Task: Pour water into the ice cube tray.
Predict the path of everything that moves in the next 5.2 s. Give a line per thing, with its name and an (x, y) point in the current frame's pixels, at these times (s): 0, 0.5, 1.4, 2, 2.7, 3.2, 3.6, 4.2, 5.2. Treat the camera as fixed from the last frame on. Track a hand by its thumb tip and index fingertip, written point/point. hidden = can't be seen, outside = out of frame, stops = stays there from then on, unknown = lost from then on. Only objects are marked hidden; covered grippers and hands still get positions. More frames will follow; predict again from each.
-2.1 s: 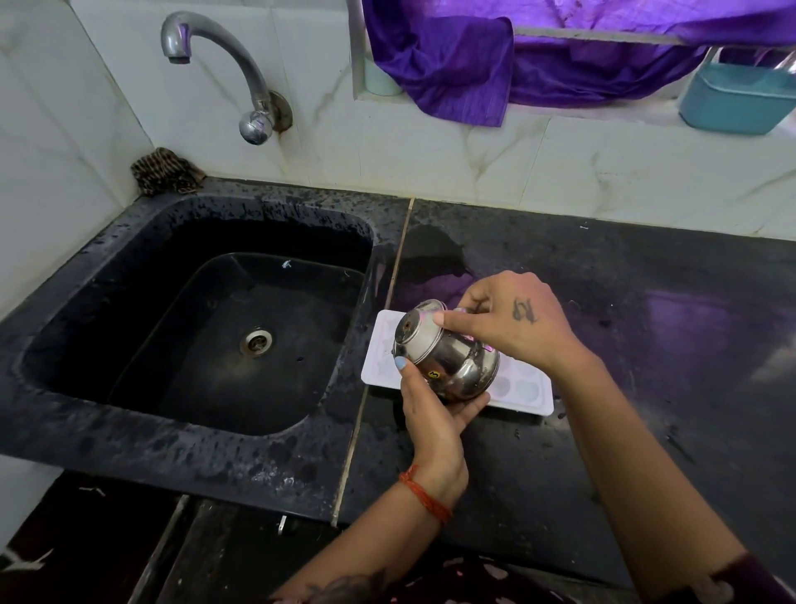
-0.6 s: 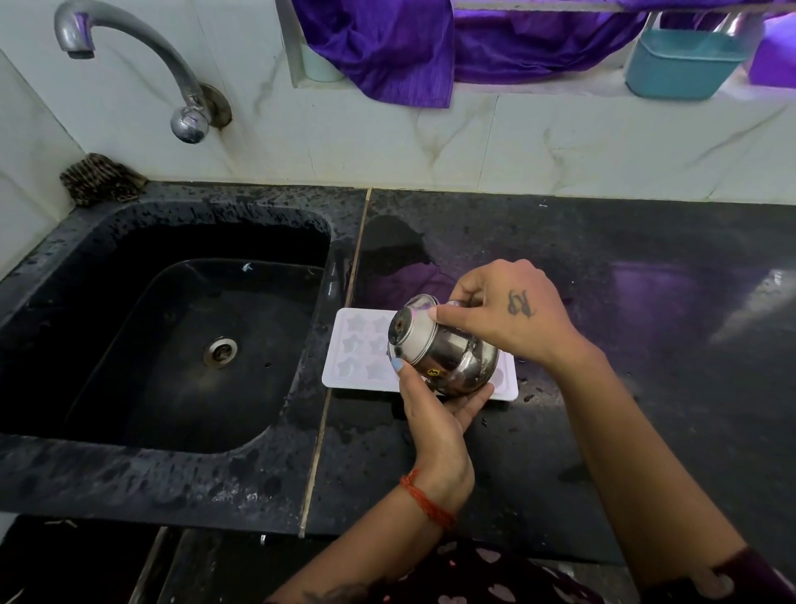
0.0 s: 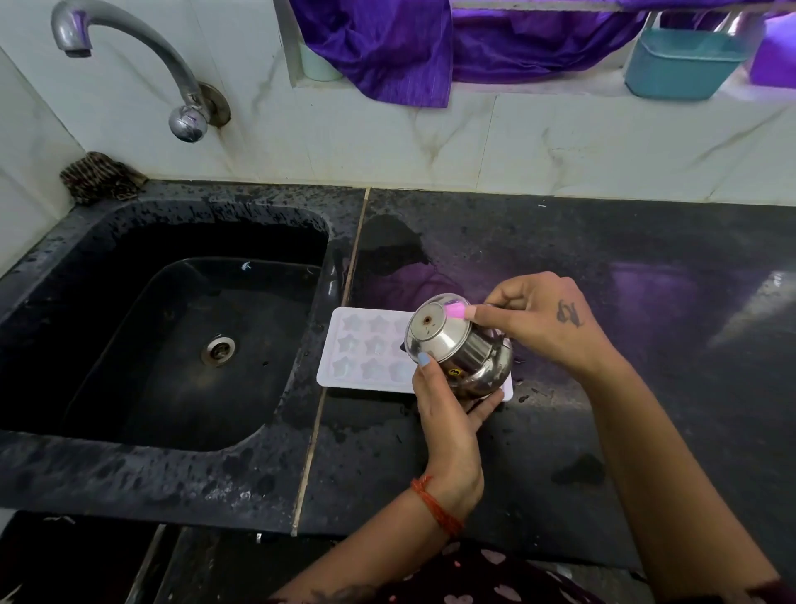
small steel pot with lid: (460, 346) (471, 351) (495, 350) (519, 358) (523, 353) (546, 356) (552, 358) (552, 354) (582, 362)
left hand: (423, 350)/(439, 340) (426, 356)/(452, 345) (455, 353)/(460, 341) (466, 361)/(487, 351) (482, 356)/(491, 346) (492, 355)/(516, 350) (494, 360)/(517, 349) (508, 359)/(523, 354) (527, 369)/(573, 361)
right hand: (459, 302)/(477, 323) (453, 305)/(477, 320) (499, 308)/(509, 324) (498, 307)/(514, 320) (525, 309)/(531, 324) (531, 306)/(545, 320) (531, 305)/(543, 316) (549, 308)/(560, 322) (560, 310)/(570, 325)

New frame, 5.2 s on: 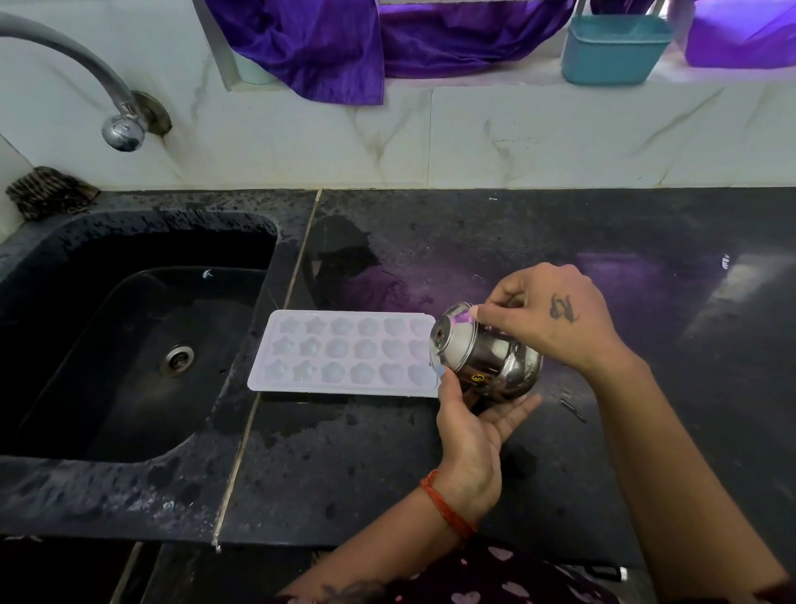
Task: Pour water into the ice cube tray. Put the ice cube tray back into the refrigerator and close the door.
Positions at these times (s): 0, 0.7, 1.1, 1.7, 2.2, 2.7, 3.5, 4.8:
small steel pot with lid: (486, 352) (479, 337) (421, 297) (342, 239) (323, 207) (320, 206) stops
left hand: (446, 362)/(491, 352) (454, 340)/(459, 336) (402, 301)/(405, 294) (324, 243)/(330, 237) (311, 209)/(309, 203) (308, 201)/(307, 202) (296, 260)/(276, 239) (259, 349)/(268, 345)
right hand: (469, 301)/(483, 315) (502, 301)/(504, 312) (456, 274)/(458, 287) (375, 227)/(374, 236) (349, 202)/(350, 205) (346, 201)/(346, 205) (359, 249)/(378, 233) (436, 357)/(441, 344)

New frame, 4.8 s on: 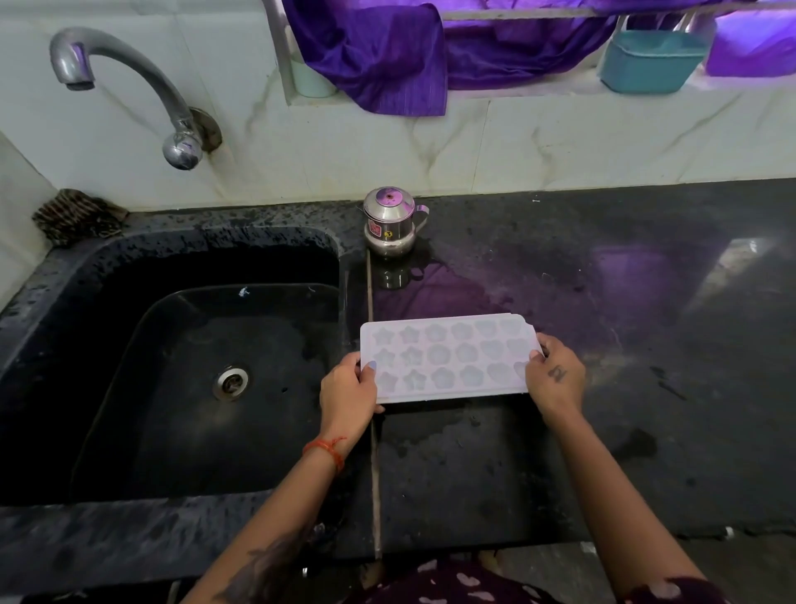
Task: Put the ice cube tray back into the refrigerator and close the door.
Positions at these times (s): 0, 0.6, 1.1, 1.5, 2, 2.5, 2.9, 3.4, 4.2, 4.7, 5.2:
white ice cube tray: (450, 356) (407, 365) (364, 463) (313, 603) outside hidden hidden hidden hidden hidden hidden
left hand: (367, 361)/(369, 356) (321, 408)/(322, 399) (282, 577)/(263, 562) outside outside unknown
right hand: (541, 353)/(536, 341) (489, 326)/(477, 312) (428, 375)/(406, 362) (371, 457)/(343, 445) outside outside unknown

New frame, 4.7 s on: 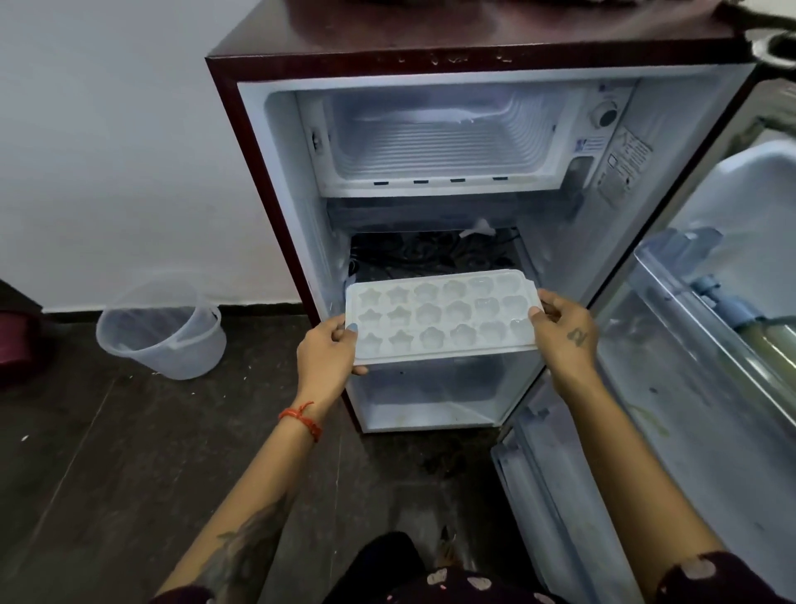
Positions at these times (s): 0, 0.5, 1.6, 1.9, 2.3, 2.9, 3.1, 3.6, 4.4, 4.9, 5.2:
white ice cube tray: (443, 315) (434, 237) (432, 141) stops
left hand: (348, 323)/(355, 314) (342, 245)/(351, 237) (358, 149)/(365, 148) (362, 145)/(369, 147) (366, 155)/(371, 155) (397, 183)/(377, 158) (409, 208)/(388, 177) (419, 294)/(391, 255) (404, 515)/(374, 450) outside outside
right hand: (536, 310)/(530, 295) (520, 230)/(521, 219) (507, 134)/(502, 136) (499, 136)/(496, 139) (491, 139)/(492, 148) (468, 164)/(487, 147) (460, 189)/(476, 166) (439, 288)/(452, 258) (427, 551)/(447, 463) outside outside

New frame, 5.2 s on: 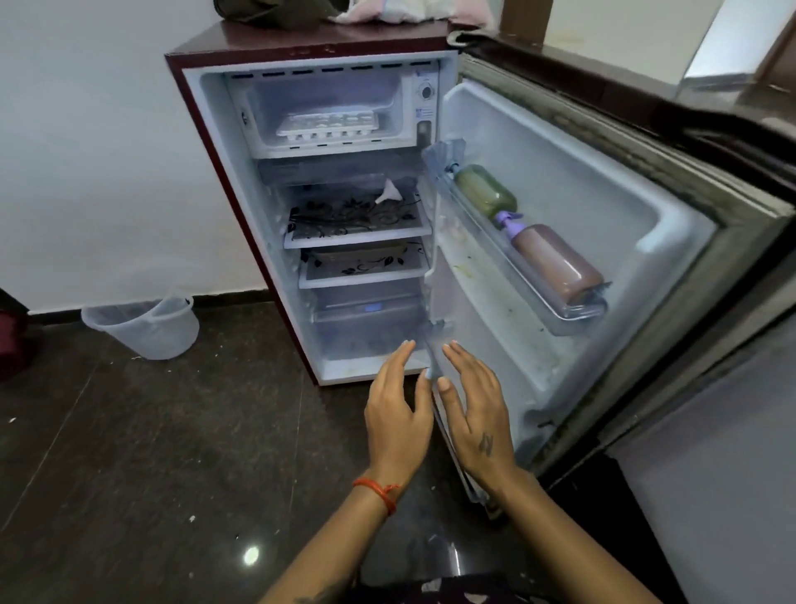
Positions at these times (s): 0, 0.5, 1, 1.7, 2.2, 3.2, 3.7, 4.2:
maroon refrigerator door: (547, 293) (547, 293) (515, 288) (496, 282) (425, 270) (404, 234) (405, 227) (405, 223)
left hand: (430, 368)/(415, 340) (586, 386)/(565, 346) (621, 383)/(597, 332) (555, 387)/(502, 338) (402, 358)/(340, 327) (246, 265)/(177, 225) (228, 241)/(180, 184) (216, 214)/(190, 160)
right hand: (443, 374)/(444, 340) (616, 394)/(606, 363) (711, 349)/(718, 323) (601, 371)/(606, 344) (442, 367)/(434, 342) (287, 254)/(308, 218) (252, 231)/(273, 193) (253, 214)/(270, 180)

